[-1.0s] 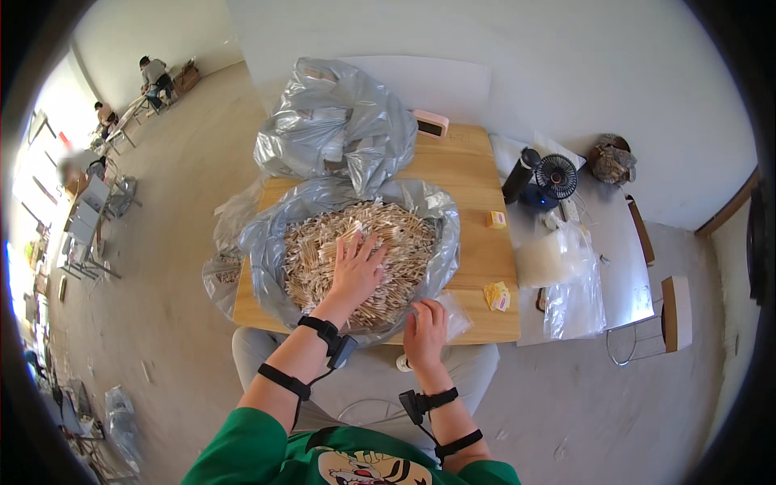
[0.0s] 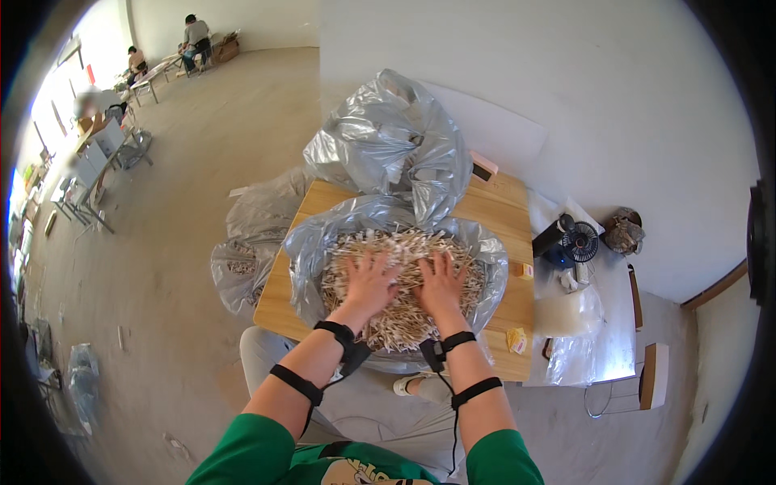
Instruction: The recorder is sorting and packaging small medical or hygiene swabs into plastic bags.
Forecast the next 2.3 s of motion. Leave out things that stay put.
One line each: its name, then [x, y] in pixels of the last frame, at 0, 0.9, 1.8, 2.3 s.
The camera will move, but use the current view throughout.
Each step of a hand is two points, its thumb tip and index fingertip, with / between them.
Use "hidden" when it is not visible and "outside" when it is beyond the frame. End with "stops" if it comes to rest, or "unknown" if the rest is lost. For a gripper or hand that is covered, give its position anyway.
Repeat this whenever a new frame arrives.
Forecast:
pile of cotton swabs: [401, 286] [391, 282] [390, 277] [386, 276]
open gray plastic bag: [396, 283] [387, 281] [387, 277] [382, 275]
left hand: [395, 286]/[398, 266] [344, 257]/[348, 239] [330, 254]/[330, 228] [335, 269]/[339, 251]
right hand: [418, 287]/[424, 261] [432, 280]/[438, 257] [438, 283]/[441, 258] [417, 300]/[420, 280]

